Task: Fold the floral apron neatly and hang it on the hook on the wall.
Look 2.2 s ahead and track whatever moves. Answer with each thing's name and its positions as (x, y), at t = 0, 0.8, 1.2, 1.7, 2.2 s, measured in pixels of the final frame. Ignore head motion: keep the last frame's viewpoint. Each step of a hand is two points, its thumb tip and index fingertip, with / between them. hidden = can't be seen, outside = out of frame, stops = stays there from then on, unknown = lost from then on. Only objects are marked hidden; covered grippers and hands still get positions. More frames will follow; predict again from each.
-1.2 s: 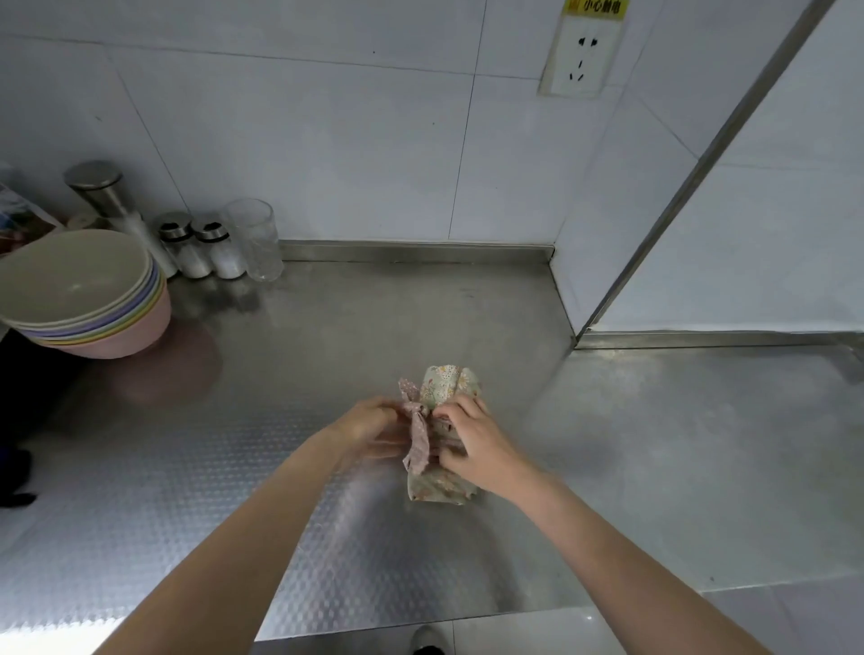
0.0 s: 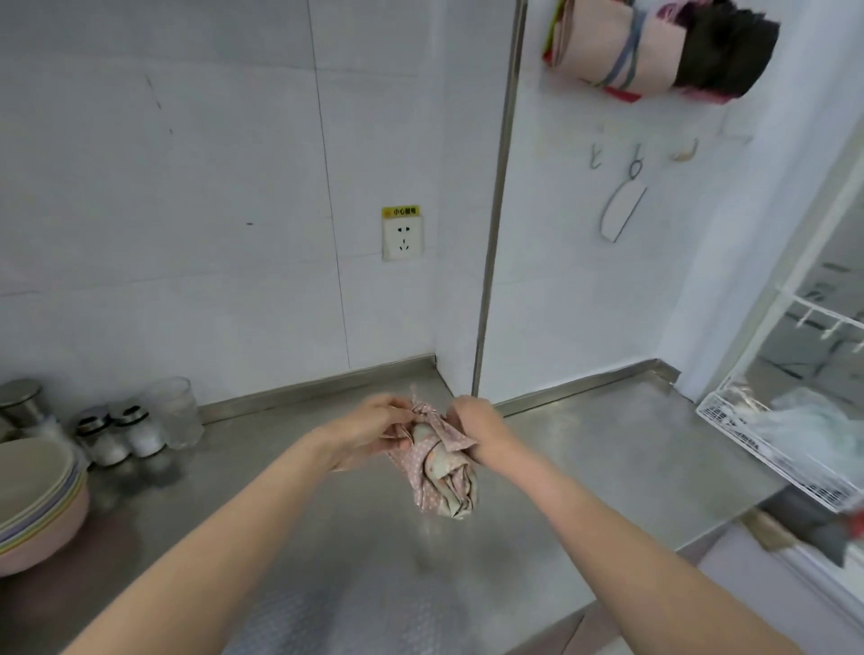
rolled floral apron with pink ties: (439, 461) (644, 290) (755, 89) outside outside
left hand: (414, 420)/(419, 415) (640, 284)/(618, 259) (751, 79)/(754, 48) outside outside
right hand: (448, 420)/(453, 421) (637, 246)/(646, 234) (789, 8)/(802, 0) outside outside

